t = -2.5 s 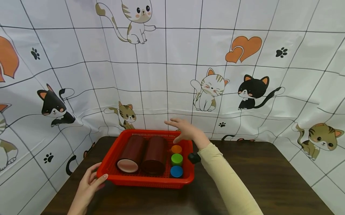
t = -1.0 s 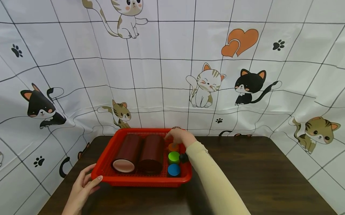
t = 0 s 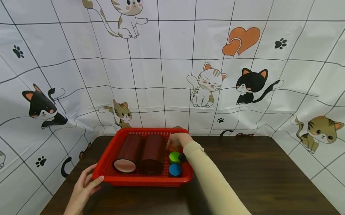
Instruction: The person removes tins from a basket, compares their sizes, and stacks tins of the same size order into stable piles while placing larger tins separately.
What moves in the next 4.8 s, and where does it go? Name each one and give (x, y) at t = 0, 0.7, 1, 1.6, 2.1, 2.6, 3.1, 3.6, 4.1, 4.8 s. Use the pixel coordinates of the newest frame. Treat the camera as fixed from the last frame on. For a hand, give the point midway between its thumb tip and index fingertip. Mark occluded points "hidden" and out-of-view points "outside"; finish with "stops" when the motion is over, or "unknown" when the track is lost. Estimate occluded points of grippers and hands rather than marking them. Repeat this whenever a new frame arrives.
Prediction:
small orange round tin: (173, 148) (172, 147) (172, 146) (173, 141) (175, 137) (180, 134) (189, 135) (200, 136) (204, 139) (209, 150)
right hand: (171, 149) (170, 150) (169, 148) (169, 142) (171, 139) (176, 137) (186, 136) (196, 137) (200, 140) (205, 151)

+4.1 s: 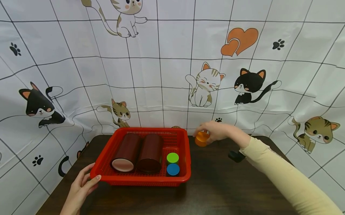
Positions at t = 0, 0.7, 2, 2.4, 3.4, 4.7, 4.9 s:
small orange round tin: (202, 139) (207, 149) (208, 165) (208, 169) (208, 171) stops
right hand: (198, 140) (203, 150) (204, 166) (204, 169) (204, 172) stops

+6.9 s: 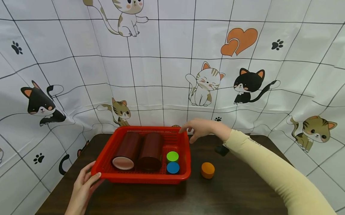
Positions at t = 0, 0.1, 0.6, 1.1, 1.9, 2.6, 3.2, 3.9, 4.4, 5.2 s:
small green round tin: (172, 156) (172, 156) (172, 156) (172, 156) (172, 156) (172, 156) (170, 156) (170, 154) (171, 151) (172, 144)
right hand: (183, 137) (180, 138) (168, 143) (166, 150) (167, 158) (168, 160) (167, 157) (167, 156) (168, 150) (169, 144)

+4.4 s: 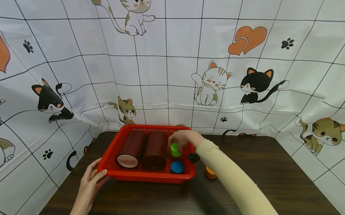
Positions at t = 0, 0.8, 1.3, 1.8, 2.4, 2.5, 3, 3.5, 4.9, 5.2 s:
small green round tin: (176, 150) (177, 143) (191, 145) (204, 148) (210, 152) (211, 154) (213, 158) (214, 161) (213, 165) (214, 164)
right hand: (172, 149) (174, 144) (187, 145) (200, 148) (206, 152) (207, 153) (209, 157) (210, 161) (210, 164) (210, 164)

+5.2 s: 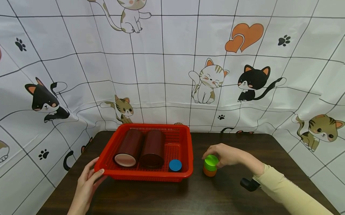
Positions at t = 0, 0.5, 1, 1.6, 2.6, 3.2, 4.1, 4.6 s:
right hand: (208, 162) (208, 162) (208, 162) (208, 163) (208, 163) (207, 163) (201, 153) (188, 147)

